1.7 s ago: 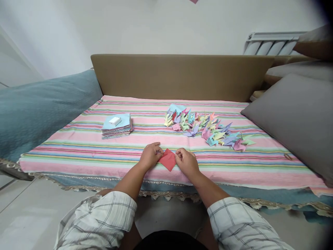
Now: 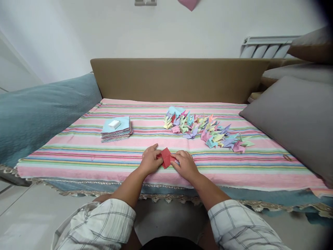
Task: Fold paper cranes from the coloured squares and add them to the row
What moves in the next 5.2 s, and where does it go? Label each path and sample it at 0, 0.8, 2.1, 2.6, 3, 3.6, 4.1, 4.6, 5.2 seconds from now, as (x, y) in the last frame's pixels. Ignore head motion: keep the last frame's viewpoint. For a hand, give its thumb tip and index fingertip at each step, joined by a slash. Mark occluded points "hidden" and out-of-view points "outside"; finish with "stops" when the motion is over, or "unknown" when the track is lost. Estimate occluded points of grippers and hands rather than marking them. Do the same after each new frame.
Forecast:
left hand: (162, 159)/(164, 156) (166, 159)/(168, 157) (172, 175)/(172, 154) (171, 170)/(170, 157) (171, 169)/(171, 155) (174, 165)/(174, 157) (172, 165)/(169, 158) (168, 166)/(169, 155) (169, 164)/(166, 161)
right hand: (172, 161)/(171, 155) (172, 162)/(170, 154) (172, 161)/(170, 156) (174, 160)/(172, 157) (175, 160)/(173, 157) (177, 154)/(177, 152) stops

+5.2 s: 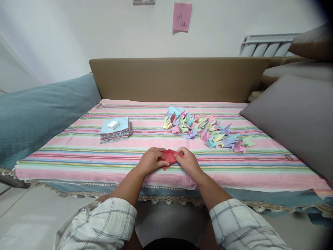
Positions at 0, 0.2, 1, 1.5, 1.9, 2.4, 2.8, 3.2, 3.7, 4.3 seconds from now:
left hand: (169, 165)/(165, 162) (168, 163)/(163, 163) (168, 161)/(161, 164) (167, 161)/(161, 160) (168, 161)/(171, 153) (166, 161)/(168, 156) (162, 158)/(164, 157) (159, 157)/(162, 155) (154, 158)/(159, 160) (172, 179)/(174, 158)
right hand: (176, 155)/(177, 155) (176, 155)/(177, 155) (177, 155)/(177, 155) (180, 155)/(176, 153) (180, 156)/(173, 155) (176, 159)/(172, 156) (176, 159)/(170, 155) (176, 162)/(165, 155) (176, 162)/(166, 157) (178, 160)/(173, 156)

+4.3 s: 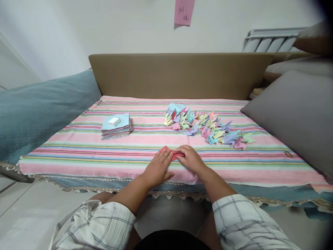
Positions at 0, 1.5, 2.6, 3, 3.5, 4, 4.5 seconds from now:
red origami paper: (171, 154) (166, 151) (166, 154) (165, 153) (168, 151) (166, 153) (164, 153)
left hand: (173, 174)/(174, 153) (172, 176)/(174, 157) (162, 161)/(164, 158) (163, 158)/(163, 152) (164, 150)/(165, 151) (163, 149)/(163, 148) (157, 149)/(157, 152)
right hand: (179, 156)/(174, 151) (172, 173)/(170, 154) (169, 165)/(169, 154) (169, 159)/(168, 154) (173, 153)/(171, 152) (176, 153)/(175, 150) (171, 154)/(169, 152)

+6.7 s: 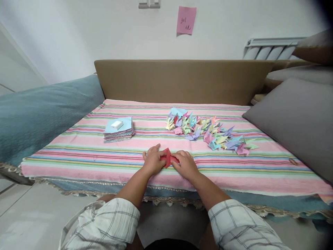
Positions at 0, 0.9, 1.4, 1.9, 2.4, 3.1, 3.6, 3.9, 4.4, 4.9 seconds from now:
red origami paper: (167, 158) (167, 157) (169, 155) (171, 155) (175, 156) (171, 159) stops
left hand: (166, 161)/(168, 156) (169, 170)/(169, 163) (170, 165)/(169, 145) (171, 165)/(172, 156) (173, 165)/(172, 160) (168, 160)/(168, 160) (166, 159)/(168, 154) (165, 157)/(167, 159) (162, 157)/(163, 158) (160, 156)/(162, 159)
right hand: (172, 162)/(171, 155) (173, 162)/(171, 156) (174, 162)/(173, 158) (179, 157)/(174, 155) (177, 160)/(176, 150) (175, 160)/(174, 162) (175, 159)/(175, 163) (175, 158)/(175, 160) (178, 158)/(176, 161) (177, 159)/(178, 162)

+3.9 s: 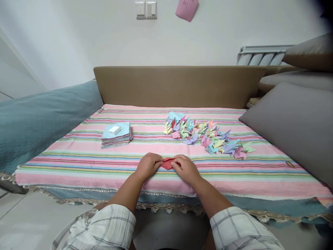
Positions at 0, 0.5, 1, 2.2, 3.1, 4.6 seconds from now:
left hand: (163, 162)/(165, 163) (160, 162)/(161, 163) (158, 161)/(160, 164) (172, 186)/(174, 164) (172, 188)/(176, 165) (165, 184)/(165, 157)
right hand: (173, 163)/(173, 165) (176, 163)/(175, 166) (175, 163)/(176, 167) (182, 165)/(182, 166) (181, 164)/(179, 164) (169, 188)/(167, 168)

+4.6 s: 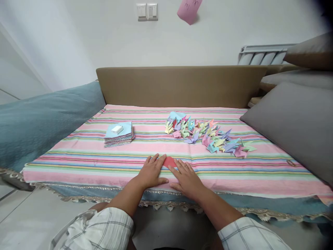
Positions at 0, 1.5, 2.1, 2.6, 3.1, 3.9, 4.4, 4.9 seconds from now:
red origami paper: (170, 162) (174, 162) (177, 161) (176, 161) stops
left hand: (167, 182)/(166, 156) (169, 187)/(174, 162) (174, 170)/(175, 166) (176, 167)/(175, 166) (174, 163)/(172, 166) (171, 163)/(173, 161) (176, 169)/(180, 166) (181, 179)/(177, 166)
right hand: (170, 186)/(168, 166) (179, 159)/(182, 165) (185, 161)/(184, 161) (180, 166)/(178, 164) (180, 163)/(180, 165) (181, 163)/(178, 160) (180, 163)/(178, 160) (180, 163)/(176, 166)

